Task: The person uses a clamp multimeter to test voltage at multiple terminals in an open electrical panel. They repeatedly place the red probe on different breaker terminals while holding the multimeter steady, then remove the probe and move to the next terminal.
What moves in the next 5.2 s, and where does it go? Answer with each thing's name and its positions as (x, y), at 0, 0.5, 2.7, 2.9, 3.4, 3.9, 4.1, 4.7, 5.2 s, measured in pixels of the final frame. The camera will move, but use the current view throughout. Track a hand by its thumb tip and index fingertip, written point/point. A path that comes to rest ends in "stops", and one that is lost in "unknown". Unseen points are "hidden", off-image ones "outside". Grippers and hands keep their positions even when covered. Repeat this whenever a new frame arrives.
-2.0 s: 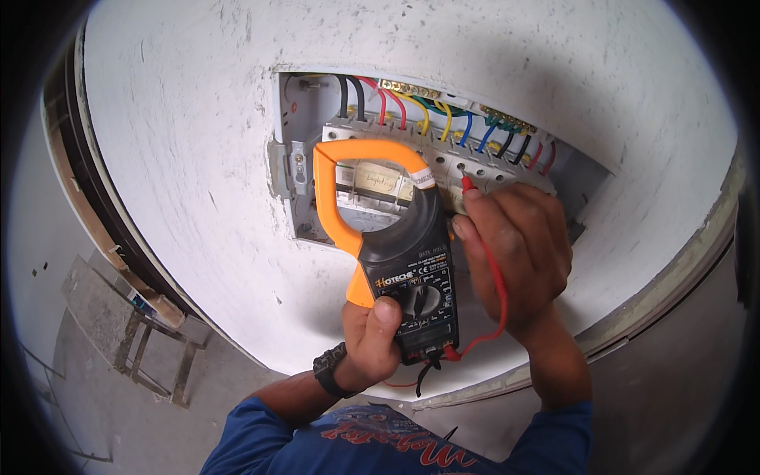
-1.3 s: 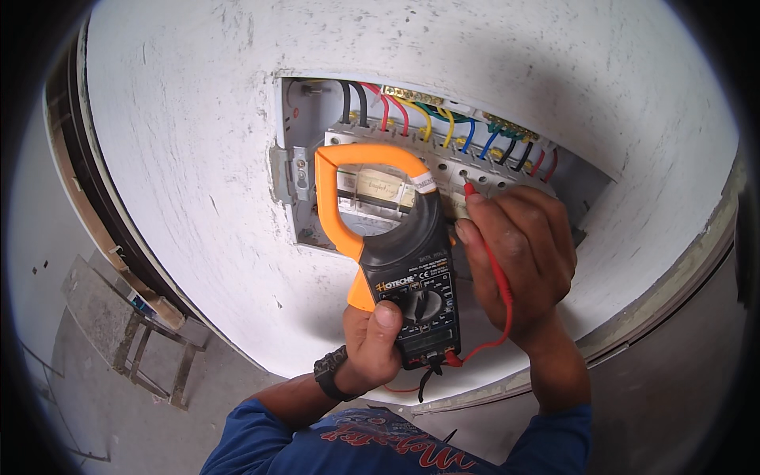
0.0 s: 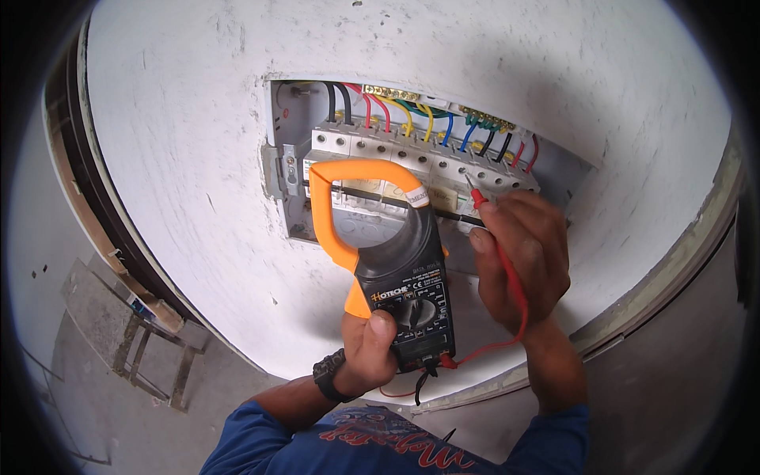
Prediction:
orange and black clamp multimeter: (398, 271) (399, 261) (396, 257) (397, 273) (402, 273) (406, 265) (412, 261) (424, 258) (426, 256)
left hand: (370, 316)/(410, 256) (371, 306)/(409, 255) (375, 300)/(412, 251) (374, 318)/(411, 258) (384, 316)/(416, 262) (389, 309)/(416, 258) (398, 305)/(422, 255) (406, 303)/(432, 252) (415, 300)/(435, 253)
right hand: (470, 228)/(486, 210) (464, 227)/(481, 207) (460, 227)/(475, 207) (472, 236)/(487, 217) (476, 229)/(491, 210) (472, 228)/(482, 206) (471, 227)/(484, 206) (486, 219)/(493, 198) (487, 219)/(496, 199)

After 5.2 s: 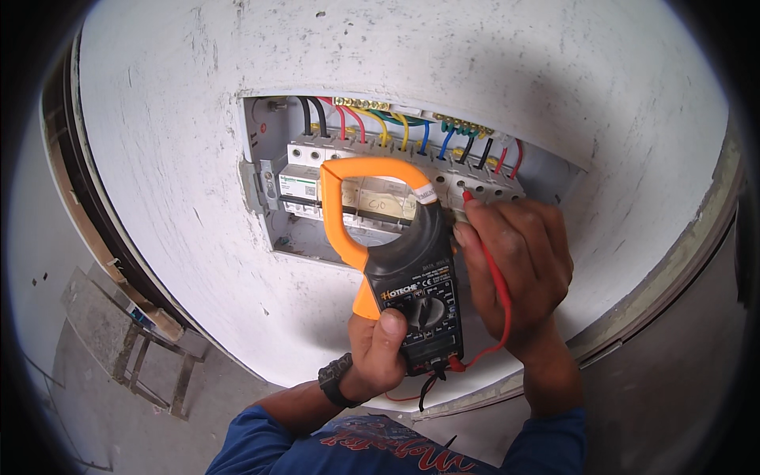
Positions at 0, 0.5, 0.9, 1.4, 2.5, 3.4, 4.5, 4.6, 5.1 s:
orange and black clamp multimeter: (407, 266) (410, 267) (409, 268) (408, 268) (373, 282) (327, 336) (326, 352) (329, 345) (373, 326)
red test probe: (470, 199) (471, 200) (470, 200) (469, 200) (544, 324) (385, 354) (386, 369) (407, 390) (513, 335)
left hand: (395, 311)/(418, 263) (391, 310)/(420, 262) (397, 310)/(419, 258) (396, 311)/(419, 259) (335, 329)/(398, 268) (272, 377)/(378, 333) (281, 377)/(360, 350) (284, 376)/(362, 339) (340, 366)/(393, 313)
right hand: (469, 226)/(475, 205) (470, 225)/(475, 206) (467, 226)/(475, 207) (470, 226)/(476, 207) (519, 353)/(545, 338) (361, 377)/(360, 362) (372, 375)/(360, 369) (391, 379)/(379, 369) (475, 383)/(507, 342)

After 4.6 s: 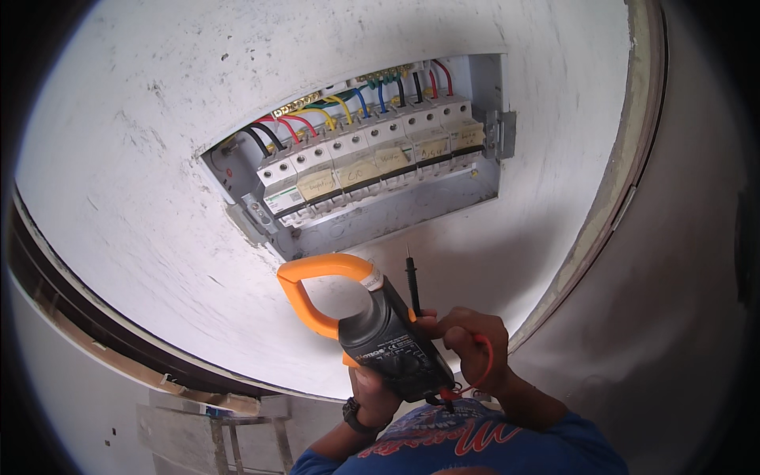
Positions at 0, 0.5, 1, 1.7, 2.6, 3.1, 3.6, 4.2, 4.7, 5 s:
orange and black clamp multimeter: (375, 329) (401, 290) (402, 265) (405, 258) (409, 256) (415, 254) (426, 264) (430, 253) (434, 244) (433, 243)
red test probe: (465, 332) (525, 228) (524, 194) (453, 139) (435, 133) (435, 132) (460, 135) (459, 129) stops
left hand: (350, 377)/(403, 310) (388, 337)/(415, 271) (391, 309)/(413, 248) (399, 301)/(417, 239) (407, 302)/(424, 240) (406, 301)/(418, 235) (422, 307)/(437, 245) (426, 296)/(438, 237) (431, 285)/(441, 231) (430, 285)/(441, 227)
right hand: (446, 330)/(432, 328) (515, 289)/(523, 237) (516, 250)/(525, 203) (463, 182)/(467, 147) (436, 166)/(441, 139) (434, 165)/(442, 138) (461, 166)/(471, 140) (472, 156)/(472, 134) (466, 154)/(465, 133) (465, 156)/(465, 134)

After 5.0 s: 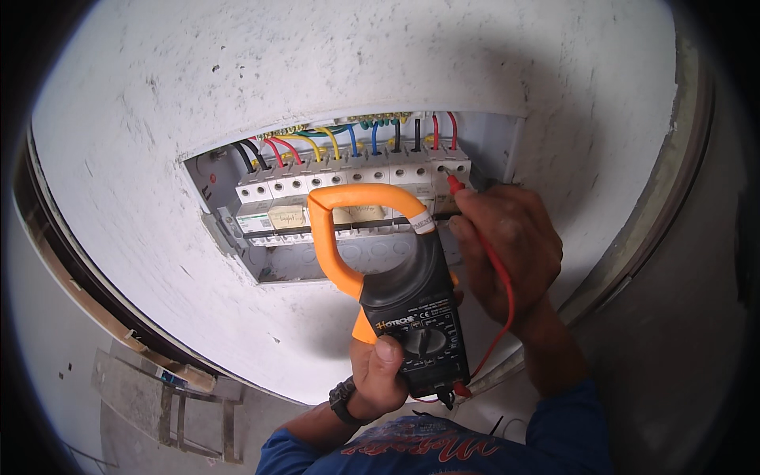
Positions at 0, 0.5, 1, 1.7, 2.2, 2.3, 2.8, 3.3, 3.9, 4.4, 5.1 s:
orange and black clamp multimeter: (404, 296) (407, 293) (407, 293) (408, 292) (409, 291) (409, 291) (416, 307) (415, 302) (421, 292) (422, 287) (425, 285)
red test probe: (457, 186) (459, 191) (457, 187) (456, 186) (457, 186) (457, 187) (481, 194) (479, 184) stops
left hand: (386, 341)/(419, 278) (391, 336)/(420, 275) (391, 335)/(421, 273) (391, 333)/(422, 273) (392, 332)/(425, 275) (391, 332)/(424, 275) (400, 350)/(428, 287) (402, 344)/(429, 285) (405, 333)/(432, 275) (406, 330)/(437, 273) (409, 328)/(438, 271)
right hand: (460, 218)/(464, 197) (459, 220)/(470, 200) (455, 217)/(467, 194) (451, 213)/(465, 192) (453, 214)/(466, 192) (454, 216)/(466, 194) (467, 220)/(490, 201) (476, 207)/(485, 187) (473, 209)/(481, 187) stops

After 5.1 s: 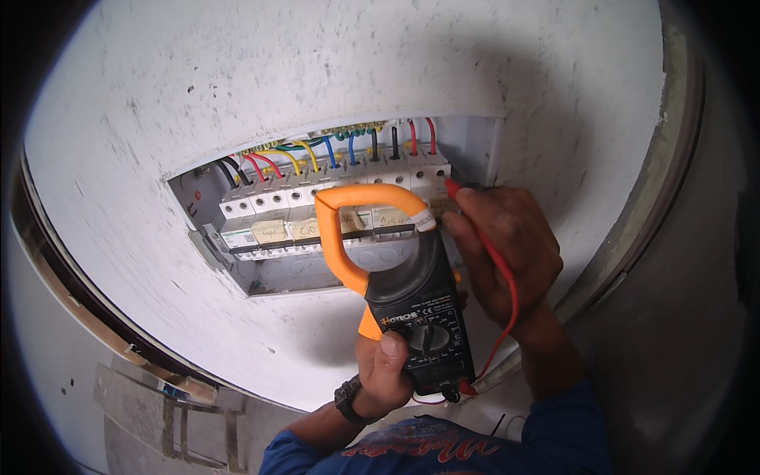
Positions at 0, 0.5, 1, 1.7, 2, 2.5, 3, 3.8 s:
orange and black clamp multimeter: (410, 292) (411, 284) (410, 295) (322, 339) (312, 344) (324, 328) (329, 318) (318, 331)
red test probe: (455, 190) (455, 190) (458, 193) (446, 174) (458, 34) (466, 43) (451, 45) (468, 61)
left hand: (394, 337)/(424, 277) (385, 319)/(415, 273) (382, 331)/(418, 279) (302, 385)/(343, 317) (290, 388)/(330, 320) (298, 372)/(346, 306) (302, 360)/(353, 301) (297, 372)/(339, 308)
right hand: (451, 217)/(460, 196) (446, 211)/(463, 194) (458, 213)/(468, 195) (451, 266)/(461, 176) (450, 117)/(436, 20) (502, 78)/(459, 20) (500, 79)/(461, 25) (498, 86)/(469, 37)

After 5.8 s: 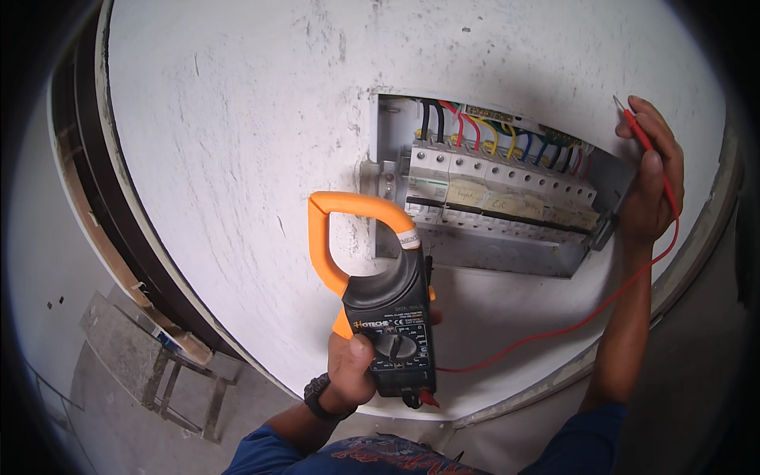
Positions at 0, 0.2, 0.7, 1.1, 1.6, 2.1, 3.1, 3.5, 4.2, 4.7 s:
orange and black clamp multimeter: (385, 299) (367, 289) (368, 275) (364, 268) (369, 264) (372, 260) (375, 263) (375, 263) (371, 266) (383, 273)
red test probe: (636, 128) (637, 128) (639, 126) (621, 175) (473, 215) (436, 185) (435, 176) (434, 176) (437, 178) (462, 184)
left hand: (358, 340)/(401, 287) (341, 330)/(390, 281) (336, 313)/(389, 268) (331, 307)/(389, 267) (335, 295)/(396, 267) (336, 292)/(396, 264) (347, 300)/(397, 261) (336, 297)/(398, 264) (332, 302)/(397, 269) (344, 311)/(409, 272)
right hand: (650, 152)/(636, 110) (648, 150)/(636, 109) (652, 151)/(642, 113) (619, 218)/(626, 172) (473, 255)/(475, 226) (435, 220)/(441, 187) (420, 204)/(441, 179) (419, 204)/(441, 178) (428, 205)/(447, 177) (457, 210)/(474, 184)

